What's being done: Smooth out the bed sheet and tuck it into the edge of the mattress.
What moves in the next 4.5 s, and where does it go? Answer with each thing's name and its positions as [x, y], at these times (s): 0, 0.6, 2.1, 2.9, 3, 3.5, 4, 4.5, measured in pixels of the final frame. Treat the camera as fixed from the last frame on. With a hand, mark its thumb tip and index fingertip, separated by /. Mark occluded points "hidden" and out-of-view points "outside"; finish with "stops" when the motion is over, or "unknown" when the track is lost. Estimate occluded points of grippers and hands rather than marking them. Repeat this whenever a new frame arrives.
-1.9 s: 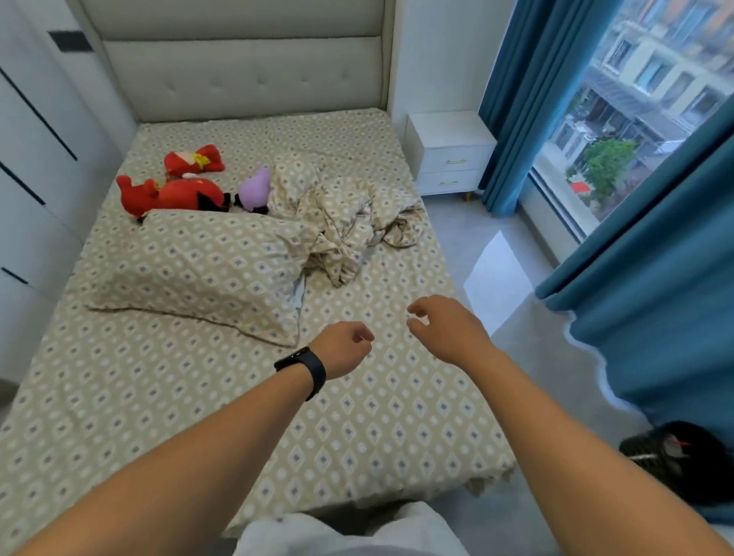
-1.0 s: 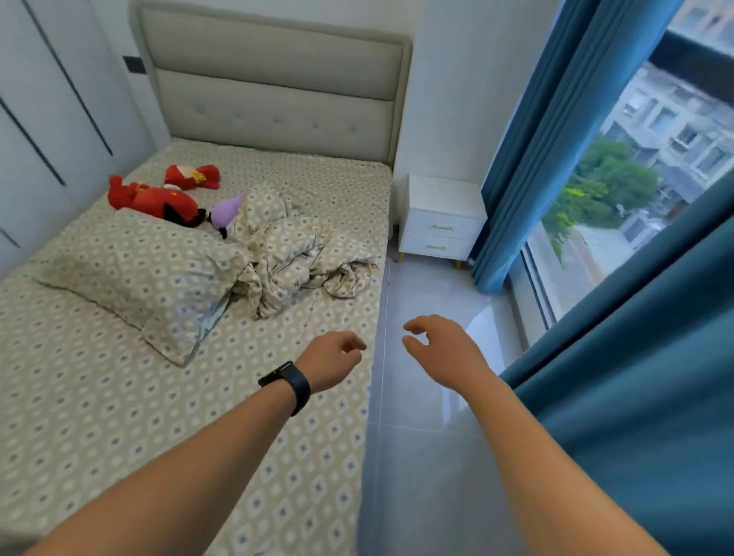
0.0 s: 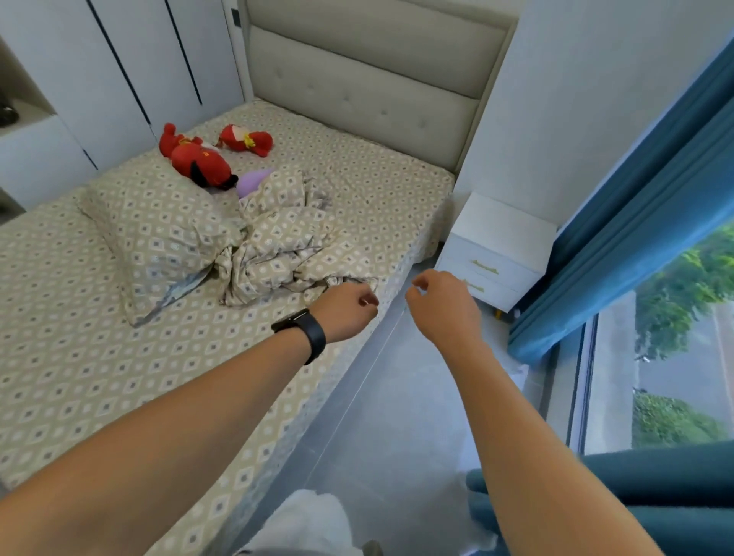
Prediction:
beige patterned bed sheet: [189, 315] [189, 315] [361, 176] [369, 171] [369, 172] [373, 170] [379, 179] [387, 175]
left hand: [373, 303]/[376, 303] [432, 172]/[429, 183] [393, 200]/[383, 201] [409, 192]/[404, 194] [414, 186]/[408, 188] [424, 192]/[423, 189] [431, 204]/[431, 206] [447, 206]/[444, 210]
right hand: [416, 285]/[415, 278] [457, 175]/[456, 179] [404, 185]/[406, 180] [419, 175]/[425, 176] [422, 178]/[430, 177] [436, 173]/[436, 177] [442, 192]/[446, 192] [448, 194]/[448, 196]

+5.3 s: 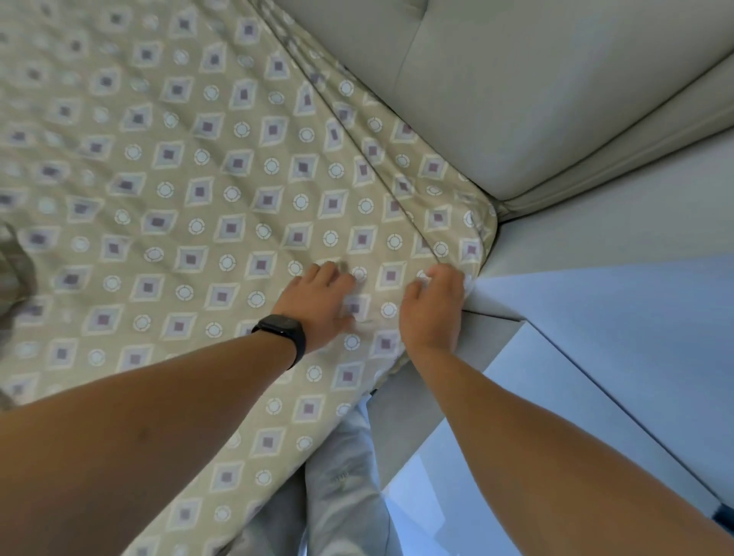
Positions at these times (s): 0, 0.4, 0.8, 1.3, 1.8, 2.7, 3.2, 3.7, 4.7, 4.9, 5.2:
beige patterned bed sheet: [218, 218] [215, 179] [224, 161] [240, 154] [223, 165] outside stops
beige patterned quilt: [11, 275] [11, 275] [11, 275] [11, 275] [11, 275] [11, 275] [11, 275] [11, 275] outside outside outside
left hand: [354, 318]/[354, 281] [352, 303]/[344, 219] [359, 296]/[370, 199] [361, 298]/[375, 201] [359, 296]/[374, 206] outside unknown
right hand: [422, 281]/[429, 272] [449, 198]/[450, 183] [474, 206]/[467, 192] [423, 200]/[448, 170] [453, 193]/[480, 187] unknown

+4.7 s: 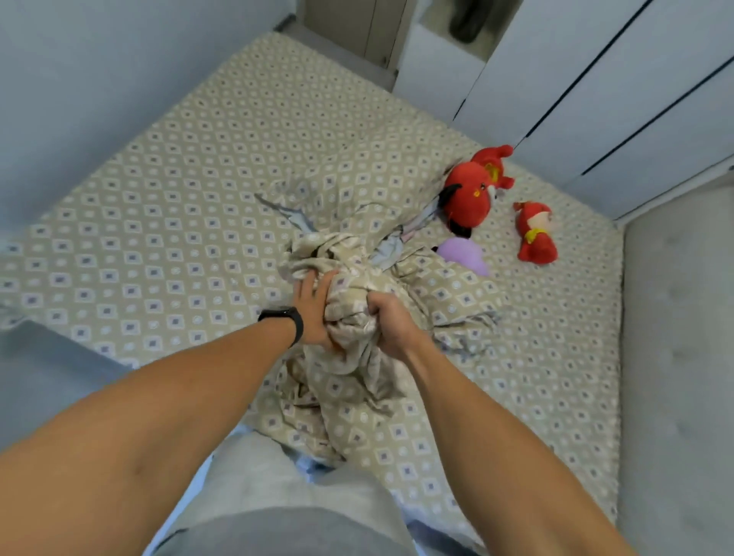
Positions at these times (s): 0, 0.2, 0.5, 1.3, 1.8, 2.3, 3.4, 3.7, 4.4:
beige patterned bed sheet: [241, 241] [241, 241] [241, 241] [241, 241] [241, 241] [241, 241] [241, 241] [241, 241] [504, 337]
beige patterned quilt: [350, 327] [387, 338] [436, 399] outside outside [248, 288] [248, 288] [248, 288] hidden
left hand: [349, 354]/[329, 270] [403, 322]/[405, 291] [447, 360]/[441, 348] outside outside [207, 233]/[209, 215] [467, 387]/[464, 376] [512, 393]/[504, 366] [472, 373]/[484, 342]
right hand: [363, 313]/[342, 310] [443, 278]/[423, 276] [490, 356]/[463, 355] outside [29, 5]/[3, 11] [268, 207]/[276, 211] [512, 414]/[517, 423] [572, 407]/[564, 411] [543, 371]/[541, 375]

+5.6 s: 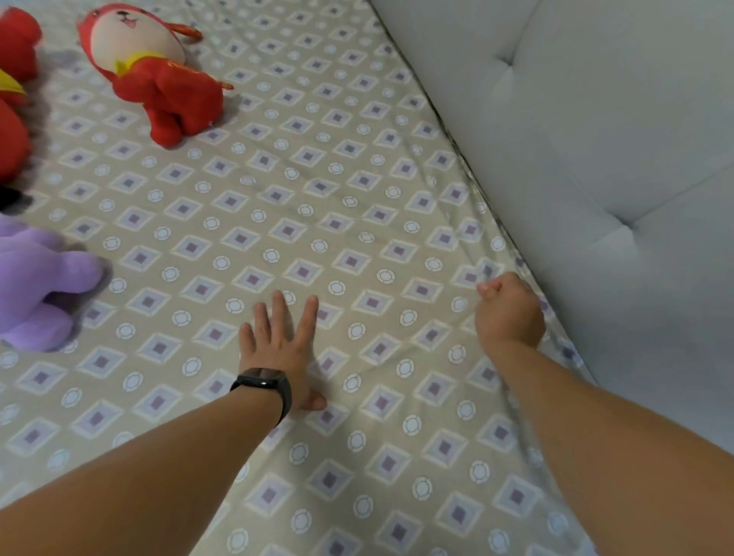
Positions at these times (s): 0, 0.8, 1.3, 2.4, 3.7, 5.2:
beige patterned bed sheet: [298, 252] [305, 243] [325, 255] [285, 349] outside outside
beige patterned pillow: hidden hidden hidden hidden outside [335, 233]
left hand: [324, 398]/[308, 293] [321, 406]/[346, 293] [324, 404]/[347, 292] outside/[432, 528] outside unknown
right hand: [484, 285]/[486, 292] [523, 296]/[515, 291] [455, 372]/[479, 332] [515, 432]/[562, 398] outside unknown

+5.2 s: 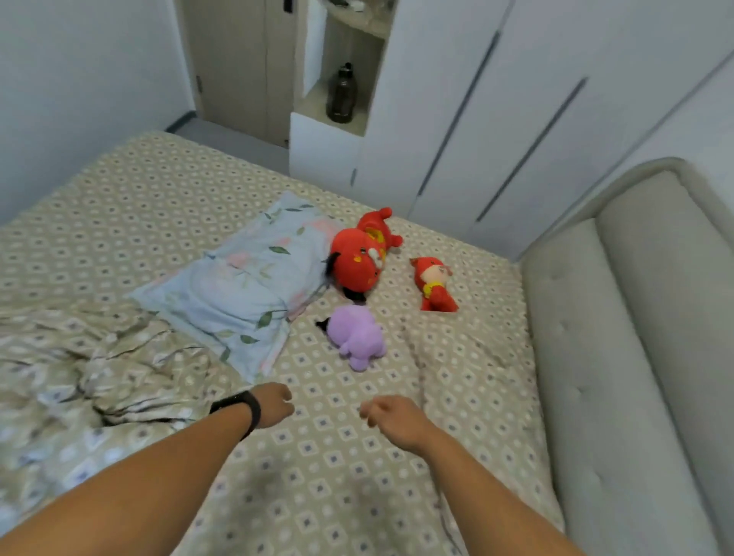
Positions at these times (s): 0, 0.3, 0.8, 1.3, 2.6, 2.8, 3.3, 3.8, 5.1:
light blue floral pillow: [247, 281] [247, 281] [246, 271] [257, 345] [504, 384] stops
left hand: [294, 404]/[287, 393] [222, 347]/[221, 352] [249, 326]/[244, 325] [290, 364]/[283, 379] outside outside outside outside outside
right hand: [364, 402]/[367, 422] [265, 338]/[270, 354] [279, 375]/[274, 381] [323, 332]/[298, 346] [540, 473]/[535, 447] [400, 484]/[393, 450] outside outside outside

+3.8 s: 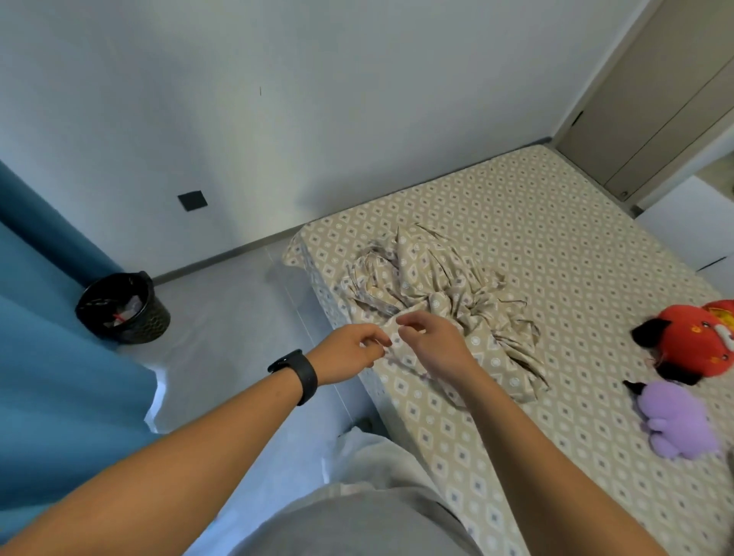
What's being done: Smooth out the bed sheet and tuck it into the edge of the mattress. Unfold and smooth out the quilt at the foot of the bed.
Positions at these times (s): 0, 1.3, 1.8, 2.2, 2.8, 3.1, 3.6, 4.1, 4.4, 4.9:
beige patterned quilt: [442, 304] [442, 304] [442, 304] [442, 304] [437, 243] [433, 243] [439, 251] [456, 233] [464, 214] [471, 209]
left hand: [380, 347]/[390, 347] [342, 199]/[345, 204] [365, 191]/[365, 198] [366, 182]/[365, 189] [414, 152]/[459, 150] [405, 149]/[402, 148] [423, 146]/[425, 136] [503, 113]/[494, 110] [512, 82]/[505, 86] [528, 97]/[522, 92]
right hand: [403, 327]/[397, 320] [362, 219]/[356, 230] [363, 243]/[366, 256] [357, 245]/[352, 251] [436, 63]/[446, 62] [403, 87]/[427, 92] [414, 137]/[424, 121] [472, 103]/[476, 105] [501, 73]/[494, 74] [528, 74]/[506, 71]

